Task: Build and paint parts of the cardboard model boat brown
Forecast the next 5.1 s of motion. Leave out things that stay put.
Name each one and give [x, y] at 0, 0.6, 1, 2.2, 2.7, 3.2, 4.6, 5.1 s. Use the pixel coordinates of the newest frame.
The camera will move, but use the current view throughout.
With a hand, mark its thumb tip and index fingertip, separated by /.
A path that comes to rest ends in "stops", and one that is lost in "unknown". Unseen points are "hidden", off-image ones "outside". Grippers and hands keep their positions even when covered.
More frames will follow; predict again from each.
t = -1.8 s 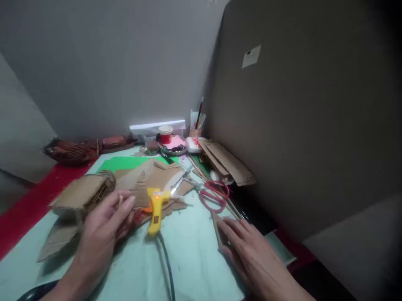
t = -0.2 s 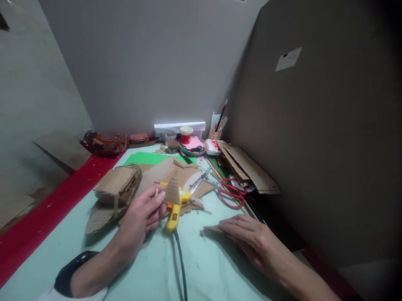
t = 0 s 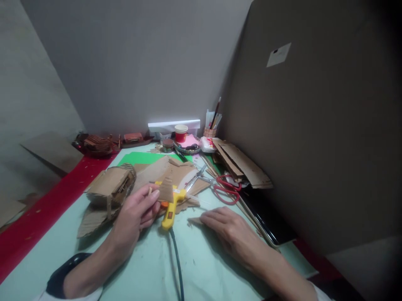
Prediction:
red-handled scissors: [222, 188] [222, 188] [222, 188] [216, 179] [215, 183] [220, 186] [188, 218] [186, 215]
small corrugated cardboard piece: [165, 191] [170, 197] [170, 194] [156, 185] [152, 178] [151, 177] [163, 191] [166, 193]
triangular cardboard piece: [198, 221] [222, 224] [224, 228] stops
short wooden stick: [150, 191] [152, 195] [152, 194] [132, 188] [136, 187] [129, 188] [134, 204] [140, 207]
left hand: [164, 189]/[162, 194] [167, 193]/[165, 197] [167, 192]/[163, 196] [146, 180]/[148, 190] [148, 179]/[151, 188] [141, 178]/[145, 182] [155, 192]/[158, 192] [164, 195]/[164, 192]
right hand: [213, 226]/[193, 223] [238, 230]/[221, 229] outside [213, 193]/[214, 189] [226, 186]/[215, 181] [227, 188]/[224, 189] [183, 240]/[185, 217] [185, 243]/[174, 211]

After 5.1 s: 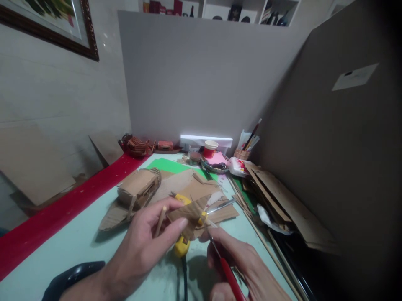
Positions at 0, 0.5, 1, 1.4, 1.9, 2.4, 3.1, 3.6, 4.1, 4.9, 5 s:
red-handled scissors: [224, 263] [222, 265] [221, 267] [221, 270] [224, 275] [219, 266] hidden hidden hidden [176, 225] [175, 224]
small corrugated cardboard piece: [190, 213] [191, 215] [190, 216] [191, 219] [195, 229] [194, 231] outside outside outside hidden hidden
short wooden stick: [161, 221] [161, 222] [162, 223] [161, 225] [168, 233] [170, 232] outside outside [197, 283] [151, 202] [151, 203]
left hand: [189, 215]/[187, 210] [189, 216]/[187, 211] [190, 220]/[189, 221] [190, 220]/[191, 219] [198, 230]/[201, 225] [200, 230]/[204, 236] outside unknown
right hand: outside/[194, 238] [202, 292]/[196, 236] [197, 297]/[192, 240] [203, 284]/[200, 252] [206, 282]/[201, 236] [209, 267]/[210, 270] unknown

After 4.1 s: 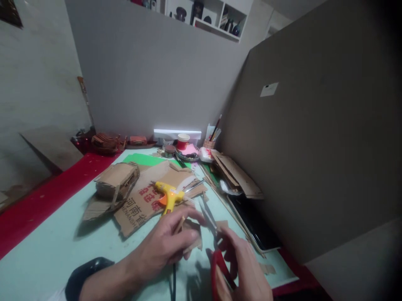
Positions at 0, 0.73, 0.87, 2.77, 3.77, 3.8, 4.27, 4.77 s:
red-handled scissors: hidden [161, 195] [161, 195] [161, 197] [149, 191] [151, 192] [159, 196] [194, 187]
small corrugated cardboard piece: [193, 234] hidden hidden hidden hidden hidden hidden [148, 182]
short wooden stick: [180, 225] [138, 182] [139, 183] [138, 184] [122, 177] [124, 178] [132, 182] [137, 181]
left hand: [203, 229]/[206, 225] [162, 178]/[155, 188] [162, 178]/[155, 187] [160, 179]/[156, 190] [146, 170]/[146, 183] [148, 171]/[147, 184] [156, 176]/[156, 185] [163, 175]/[163, 177]

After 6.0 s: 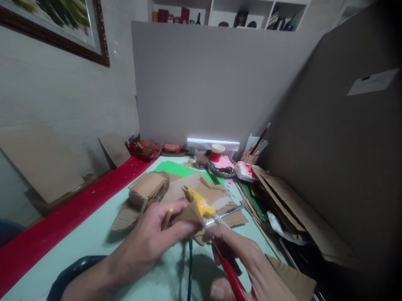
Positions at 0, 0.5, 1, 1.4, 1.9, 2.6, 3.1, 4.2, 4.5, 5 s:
red-handled scissors: [224, 259] [225, 263] [224, 265] [223, 266] [223, 267] [224, 269] [228, 277] [223, 270] [225, 275] [227, 269]
small corrugated cardboard piece: [190, 217] [189, 219] [184, 224] [188, 214] [187, 220] [191, 226] [188, 241] [191, 229] [188, 232] [184, 216]
short wooden stick: [168, 218] [168, 218] [161, 213] [168, 217] [171, 219] [171, 220] [168, 221] [177, 228] [172, 229] [162, 214]
left hand: [203, 219]/[208, 226] [204, 223]/[201, 235] [196, 223]/[197, 233] [195, 211]/[190, 241] [196, 219]/[176, 253] [197, 216]/[196, 235] [193, 223]/[186, 244] [202, 231]/[192, 247] [201, 241]/[177, 246] [189, 214]/[171, 234]
right hand: [206, 285]/[204, 249] [218, 259]/[215, 269] unknown

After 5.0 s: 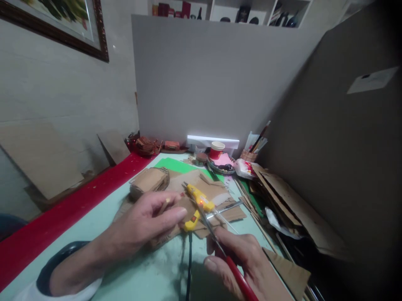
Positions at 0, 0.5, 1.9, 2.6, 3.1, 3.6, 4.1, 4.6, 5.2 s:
red-handled scissors: [226, 258] [219, 257] [219, 263] [221, 265] [257, 288] outside [234, 255] [235, 253] [227, 266]
small corrugated cardboard piece: [185, 208] [192, 213] [191, 218] [192, 225] [210, 276] [209, 269] [201, 258] [207, 234] [196, 223]
short wooden stick: [164, 206] [173, 216] [174, 221] [176, 227] [189, 265] [184, 257] [183, 252] [184, 231] [174, 221]
left hand: [190, 205]/[172, 225] [199, 211]/[187, 247] [200, 219]/[191, 245] [204, 230]/[194, 249] [229, 299]/outside [223, 293]/[218, 296] [215, 278]/[204, 285] [212, 234]/[198, 251] [203, 223]/[199, 234]
right hand: [202, 255]/[216, 270] [197, 281]/[187, 250] [200, 253]/[206, 266] [198, 260]/[196, 249] unknown

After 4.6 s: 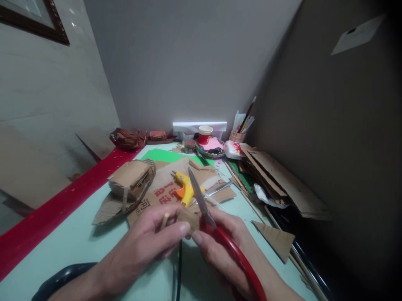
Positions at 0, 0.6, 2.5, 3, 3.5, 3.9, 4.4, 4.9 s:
red-handled scissors: [219, 236] [209, 250] [211, 251] [212, 256] [214, 256] [214, 257] [210, 255] [224, 246]
small corrugated cardboard piece: [189, 222] [175, 212] [163, 215] [167, 217] [166, 214] [167, 214] [173, 219] [182, 225]
short wooden stick: [164, 222] [150, 214] [137, 218] [144, 220] [129, 211] [129, 210] [141, 219] [149, 221]
left hand: [194, 220]/[181, 240] [182, 211]/[181, 223] [177, 217]/[163, 232] [179, 221]/[180, 231] [168, 204]/[158, 225] [166, 201]/[162, 216] [176, 206]/[172, 231] [187, 224]/[179, 236]
right hand: [188, 242]/[199, 240] [185, 273]/[187, 238] [213, 251]/[206, 260] [200, 246]/[203, 257] [201, 245]/[221, 261] [201, 247]/[220, 261] [192, 247]/[200, 253] [201, 235]/[214, 254]

